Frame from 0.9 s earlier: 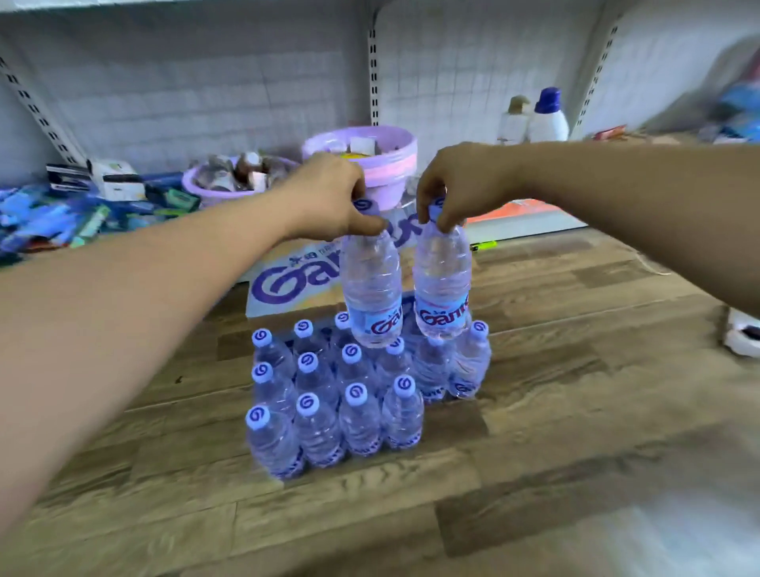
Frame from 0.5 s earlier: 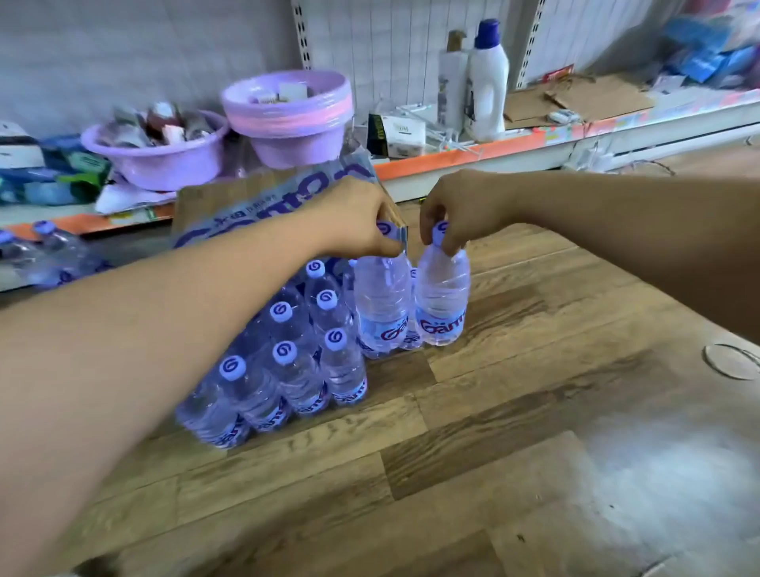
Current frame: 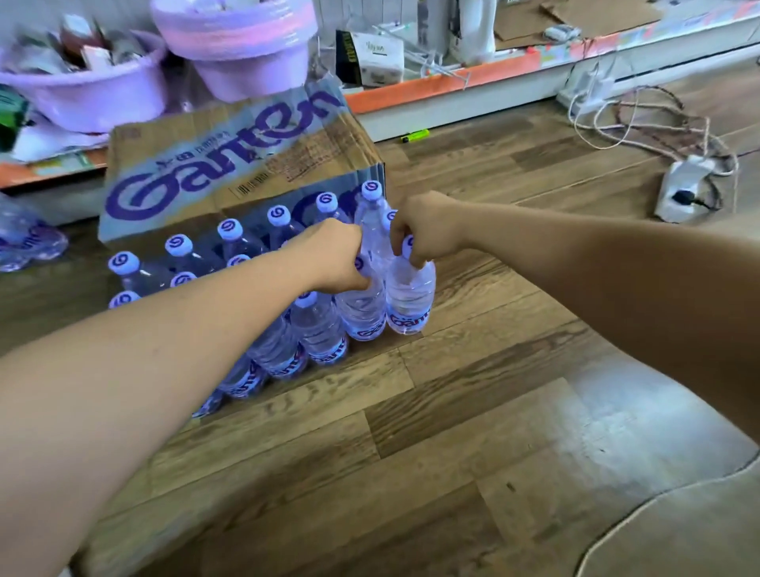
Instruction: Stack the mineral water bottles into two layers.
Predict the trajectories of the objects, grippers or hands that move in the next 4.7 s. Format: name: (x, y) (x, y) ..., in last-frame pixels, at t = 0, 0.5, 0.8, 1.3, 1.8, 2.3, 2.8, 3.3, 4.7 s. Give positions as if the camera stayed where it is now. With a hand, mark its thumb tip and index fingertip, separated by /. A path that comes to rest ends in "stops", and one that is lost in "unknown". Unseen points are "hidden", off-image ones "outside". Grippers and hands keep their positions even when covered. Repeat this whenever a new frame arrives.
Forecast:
clear Ganten water bottle: (360, 299) (364, 312) (362, 312) (352, 305) (328, 291) stops
clear Ganten water bottle: (410, 289) (402, 290) (402, 295) (391, 295) (361, 287) stops
clear Ganten water bottle: (7, 247) (7, 247) (7, 247) (7, 247) (7, 247) (7, 247) (23, 241) (19, 269) (194, 412)
clear Ganten water bottle: (30, 231) (30, 231) (30, 231) (30, 231) (30, 231) (30, 231) (32, 224) (34, 260) (217, 397)
left hand: (372, 280)/(347, 258) (374, 293)/(354, 273) (373, 290)/(353, 268) (367, 264)/(347, 240) (57, 229)/(36, 195) outside outside outside (124, 437)/(110, 411)
right hand: (413, 262)/(395, 255) (404, 264)/(390, 253) (404, 270)/(393, 261) (370, 247)/(368, 230) (135, 217)/(135, 192) outside/(2, 199) outside outside (146, 408)/(133, 394)

